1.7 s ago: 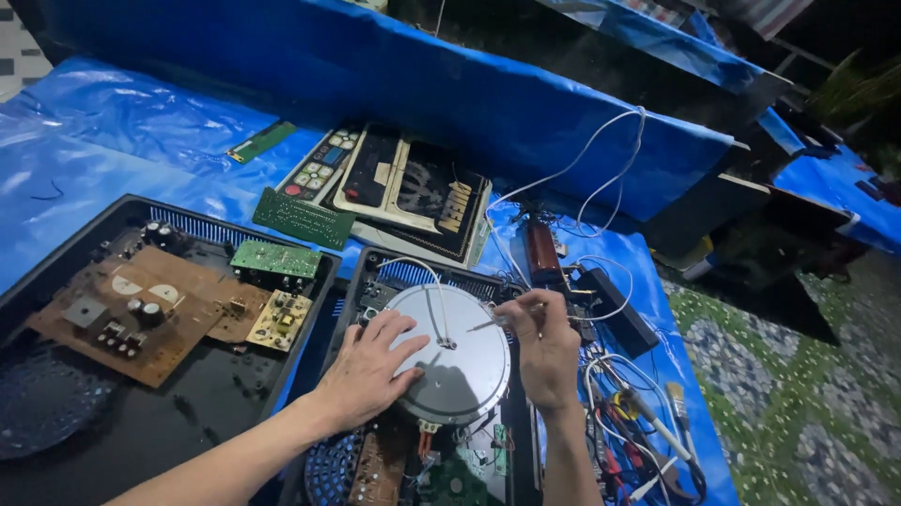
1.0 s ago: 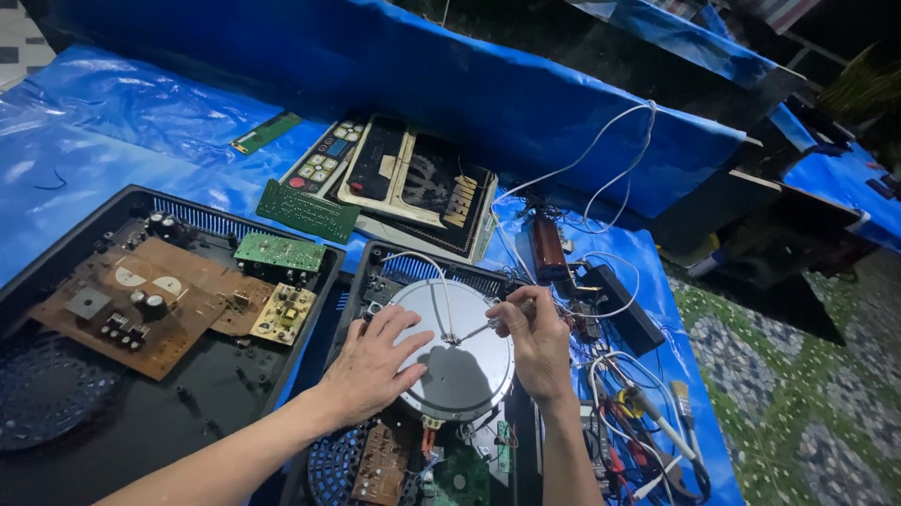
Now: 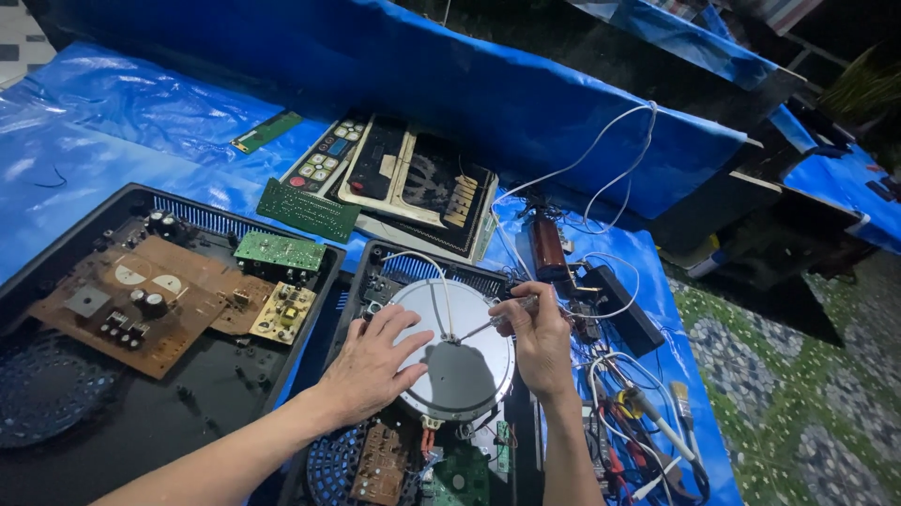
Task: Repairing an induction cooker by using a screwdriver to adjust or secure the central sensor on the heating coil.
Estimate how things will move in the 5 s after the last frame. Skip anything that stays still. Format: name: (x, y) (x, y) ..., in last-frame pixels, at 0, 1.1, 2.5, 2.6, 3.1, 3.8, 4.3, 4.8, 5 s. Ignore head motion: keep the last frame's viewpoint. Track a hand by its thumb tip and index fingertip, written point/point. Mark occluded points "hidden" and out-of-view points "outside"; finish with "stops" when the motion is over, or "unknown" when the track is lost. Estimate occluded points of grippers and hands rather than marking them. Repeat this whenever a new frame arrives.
right hand: (509, 304)/(511, 293) (504, 307)/(502, 299) (507, 310)/(501, 292) (507, 308)/(500, 291) (510, 303)/(504, 302) (509, 311)/(506, 306) (490, 314)/(486, 310) (490, 313)/(488, 306) (489, 313)/(491, 289)

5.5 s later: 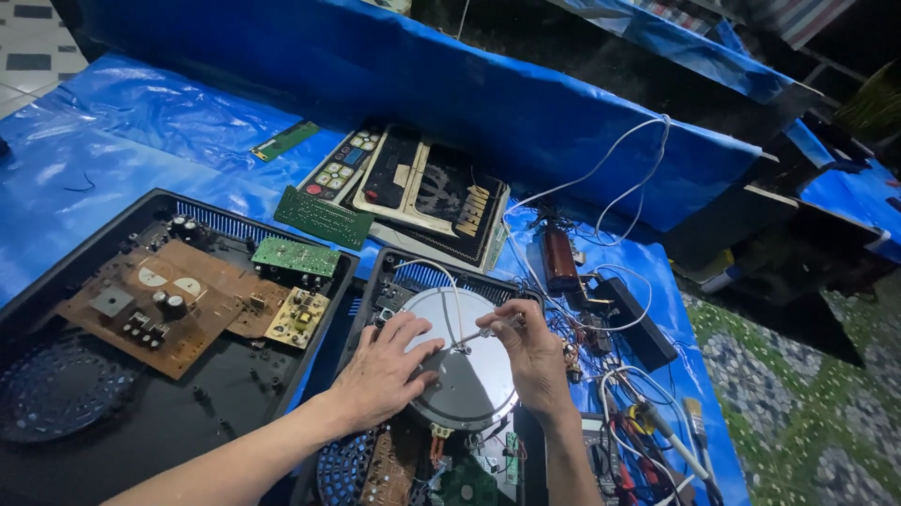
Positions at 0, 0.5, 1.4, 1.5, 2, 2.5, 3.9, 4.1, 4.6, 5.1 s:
right hand: (494, 327)/(493, 316) (519, 321)/(515, 315) (521, 326)/(515, 320) (523, 326)/(518, 316) (514, 317)/(510, 315) (523, 322)/(521, 314) (493, 328)/(493, 306) (491, 330)/(493, 314) (498, 329)/(494, 314) (499, 323)/(506, 319)

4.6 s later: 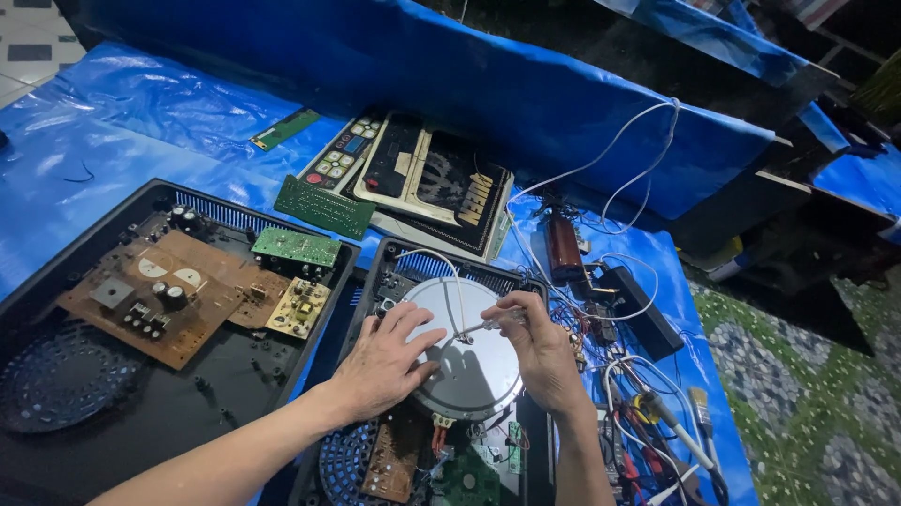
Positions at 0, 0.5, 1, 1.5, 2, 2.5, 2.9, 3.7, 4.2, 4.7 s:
small metal screwdriver: (493, 323) (495, 321) (491, 322) (490, 325) (489, 324) (489, 325) (488, 325) (510, 322) stops
right hand: (501, 320)/(497, 305) (502, 314)/(510, 309) (494, 320)/(496, 302) (495, 323)/(490, 307) (495, 321)/(491, 311) (496, 323)/(495, 306) (490, 327)/(487, 312) (521, 307)/(520, 302) stops

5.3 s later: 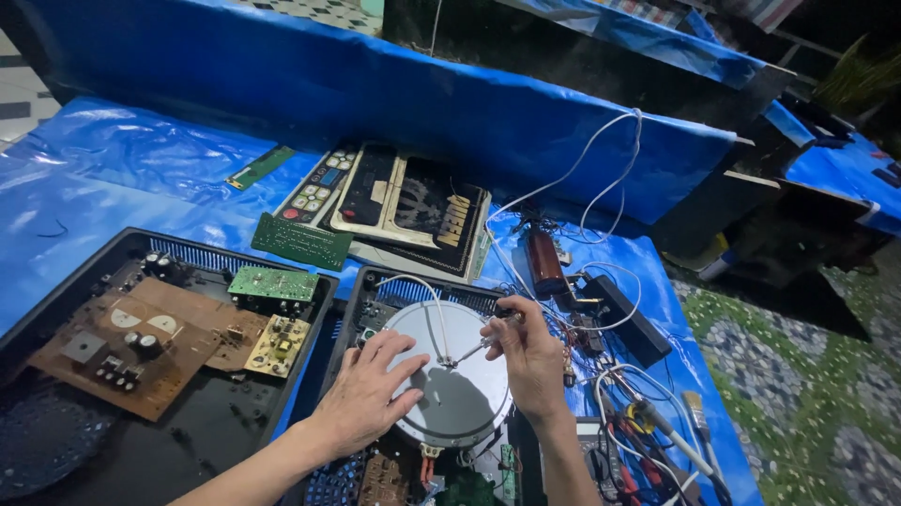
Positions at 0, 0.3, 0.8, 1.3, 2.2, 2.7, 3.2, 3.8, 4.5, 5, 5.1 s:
right hand: (496, 323)/(496, 306) (498, 334)/(485, 317) (496, 328)/(485, 327) (482, 340)/(480, 338) (481, 344)/(480, 340) stops

